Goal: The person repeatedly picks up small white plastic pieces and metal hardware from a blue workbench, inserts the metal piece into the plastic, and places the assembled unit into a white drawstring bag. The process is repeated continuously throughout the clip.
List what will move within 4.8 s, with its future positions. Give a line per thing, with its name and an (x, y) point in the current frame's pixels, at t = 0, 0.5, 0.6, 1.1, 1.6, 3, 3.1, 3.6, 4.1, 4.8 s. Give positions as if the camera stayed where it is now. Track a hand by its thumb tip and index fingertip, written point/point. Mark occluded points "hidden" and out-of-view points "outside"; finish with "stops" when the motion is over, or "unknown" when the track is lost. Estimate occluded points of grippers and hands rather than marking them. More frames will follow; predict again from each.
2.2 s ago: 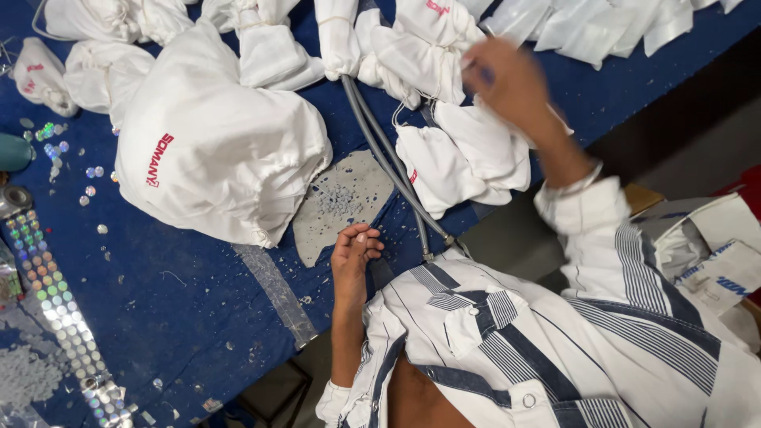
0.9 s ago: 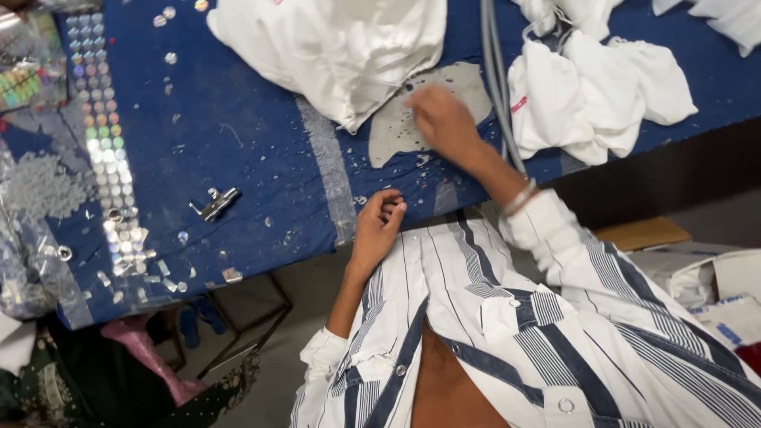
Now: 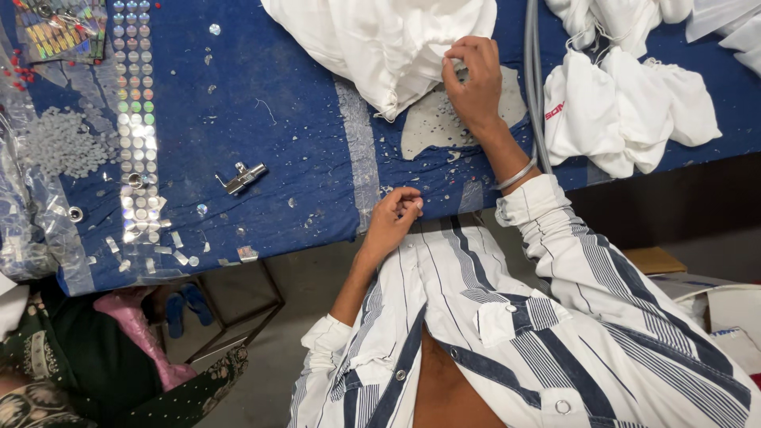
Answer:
small white plastic pouch: hidden (402, 185) (401, 184) (360, 164) (343, 177) (307, 230) (307, 237) (281, 219) (302, 180) (404, 154)
chrome angle valve: (244, 178) (244, 178) (244, 178) (244, 178) (244, 178) (244, 178) (244, 178) (240, 194) (269, 201) (413, 159)
left hand: (420, 203)/(418, 195) (398, 193)/(392, 170) (388, 191)/(385, 171) (333, 172)/(343, 179) (322, 173)/(332, 171) (276, 217)/(278, 205) (264, 228)/(275, 217) (233, 221)/(255, 208) (269, 172)/(275, 159) (383, 143)/(396, 141)
right hand: (448, 59)/(450, 55) (411, 160)/(411, 155) (407, 156)/(407, 152) (392, 165)/(394, 159) (366, 177)/(364, 175) (354, 270)/(328, 244) (317, 213)/(313, 200) (302, 174)/(298, 166) (322, 198)/(315, 174) (409, 177)/(411, 151)

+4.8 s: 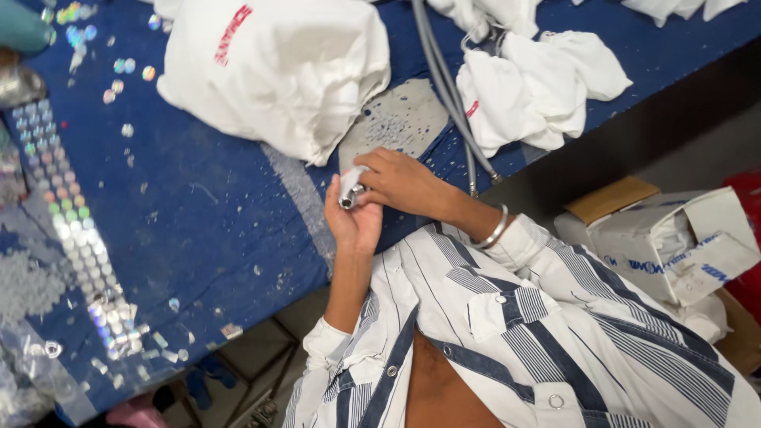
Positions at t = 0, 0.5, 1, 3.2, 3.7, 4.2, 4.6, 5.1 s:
small white plastic pouch: (353, 182) (411, 175) (449, 180) hidden hidden hidden hidden hidden
chrome angle valve: (351, 199) (415, 173) (423, 157) hidden hidden hidden hidden hidden
left hand: (330, 177)/(343, 170) (389, 156)/(413, 146) (436, 191)/(412, 142) (395, 180)/(366, 149) (399, 185)/(373, 154) (402, 197)/(378, 167) (407, 204)/(399, 181) (426, 245)/(422, 216)
right hand: (363, 204)/(357, 179) (431, 200)/(428, 175) (452, 169)/(459, 155) unknown

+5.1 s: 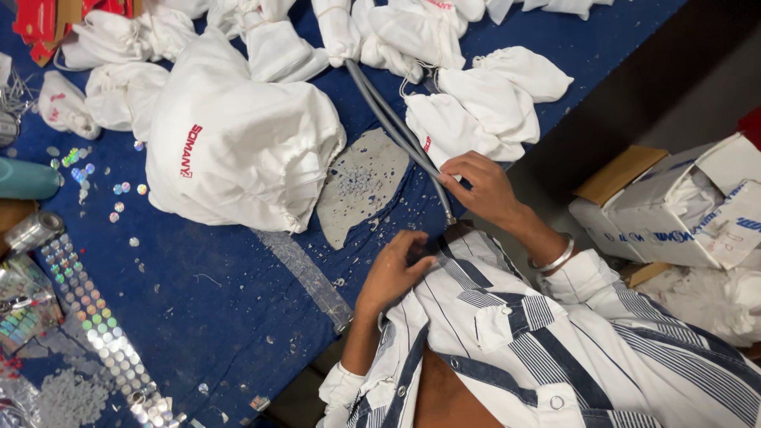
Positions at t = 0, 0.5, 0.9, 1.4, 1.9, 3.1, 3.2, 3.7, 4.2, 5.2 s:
left hand: (436, 261)/(425, 236) (442, 281)/(428, 270) (419, 290)/(415, 280) (411, 301)/(418, 274) (412, 295)/(419, 269) (409, 289)/(418, 265) (412, 290)/(418, 266) (410, 287)/(419, 266) (414, 282)/(416, 259) (414, 274)/(403, 236)
right hand: (439, 180)/(442, 175) (409, 265)/(409, 256) (414, 305)/(400, 274) (419, 288)/(401, 266) (414, 274)/(396, 261) (417, 286)/(397, 258) (416, 285)/(397, 258) (415, 282)/(397, 257) (411, 274)/(394, 247) (358, 129)/(361, 121)

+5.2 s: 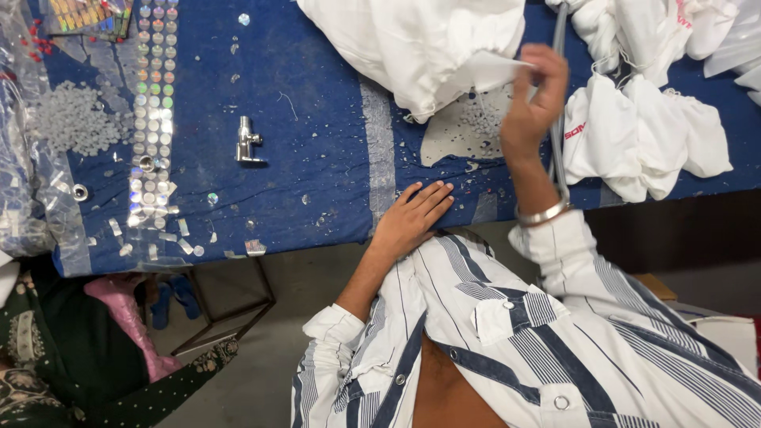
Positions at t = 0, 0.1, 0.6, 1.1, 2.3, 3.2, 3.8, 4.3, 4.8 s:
small white plastic pouch: (495, 71) (484, 86) (415, 170) (403, 155) (414, 161) (415, 162) (393, 160) (280, 216) (238, 247)
chrome angle valve: (247, 141) (247, 141) (247, 141) (247, 141) (247, 141) (247, 141) (247, 141) (247, 141) (213, 152)
left hand: (432, 236)/(451, 197) (433, 235)/(452, 198) (412, 182)/(408, 167) (391, 154)/(388, 158) (412, 157)/(410, 149) (415, 160)/(404, 152) (414, 208)/(354, 137) (272, 222)/(243, 180) (196, 255)/(213, 236)
right hand: (511, 69)/(519, 63) (519, 80)/(522, 75) (430, 149)/(430, 138) (427, 154)/(431, 131) (431, 159)/(441, 125) (434, 165)/(437, 152) (441, 159)/(399, 156) (355, 192)/(322, 212) (235, 133)/(214, 129)

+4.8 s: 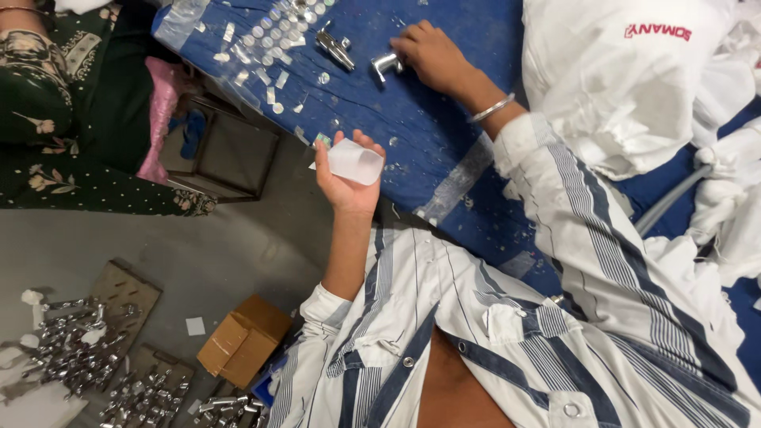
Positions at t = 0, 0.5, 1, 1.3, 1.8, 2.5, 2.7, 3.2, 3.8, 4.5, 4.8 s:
small white plastic pouch: (353, 162) (406, 124) (469, 129) (527, 185) outside hidden hidden hidden hidden hidden hidden
chrome angle valve: (388, 64) (453, 146) (495, 152) (537, 190) hidden hidden hidden hidden hidden hidden hidden
small white plastic pouch: hidden hidden hidden hidden hidden hidden hidden hidden (671, 197) (608, 200) (586, 190)
left hand: (316, 143)/(338, 137) (381, 97)/(397, 94) (452, 101)/(476, 108) (507, 160)/(529, 165) (627, 300)/(627, 302) (572, 256)/(575, 249) (560, 253)/(561, 244) (525, 241)/(527, 233) (535, 230)/(535, 219) (592, 221)/(581, 215) (576, 221)/(571, 213)
right hand: (407, 60)/(394, 42) (469, 162)/(468, 147) (489, 168)/(504, 149) (526, 221)/(568, 184) outside (637, 206)/(641, 194) (625, 182)/(643, 158) (648, 157)/(661, 139) (686, 216)/(693, 214) (645, 232)/(678, 225) (590, 221)/(598, 216)

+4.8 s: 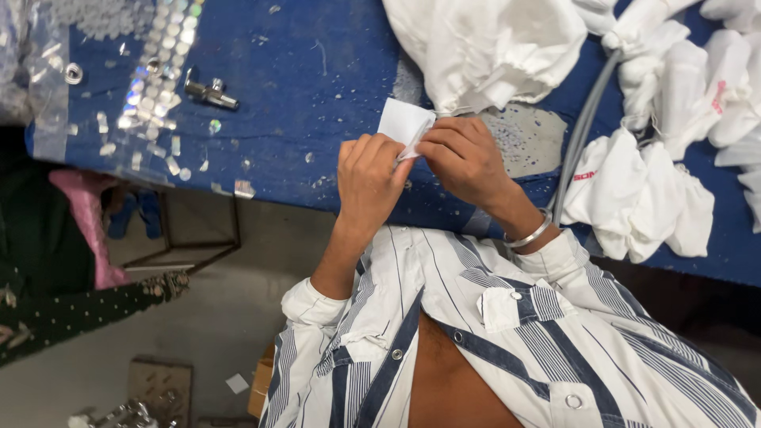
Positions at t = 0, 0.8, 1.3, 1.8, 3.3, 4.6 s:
chrome angle valve: (210, 92) (210, 92) (210, 92) (286, 119) (379, 148) hidden
small white plastic pouch: (405, 125) (336, 183) (267, 225) (260, 188) (367, 134) hidden
left hand: (414, 156)/(402, 151) (309, 179)/(301, 148) (210, 231)/(236, 202) (200, 188)/(236, 167) (345, 114)/(369, 104) (482, 187)/(486, 183)
right hand: (426, 152)/(421, 145) (363, 234)/(348, 205) (266, 148)/(266, 132) (310, 128)/(307, 117) (389, 142)/(382, 126) outside

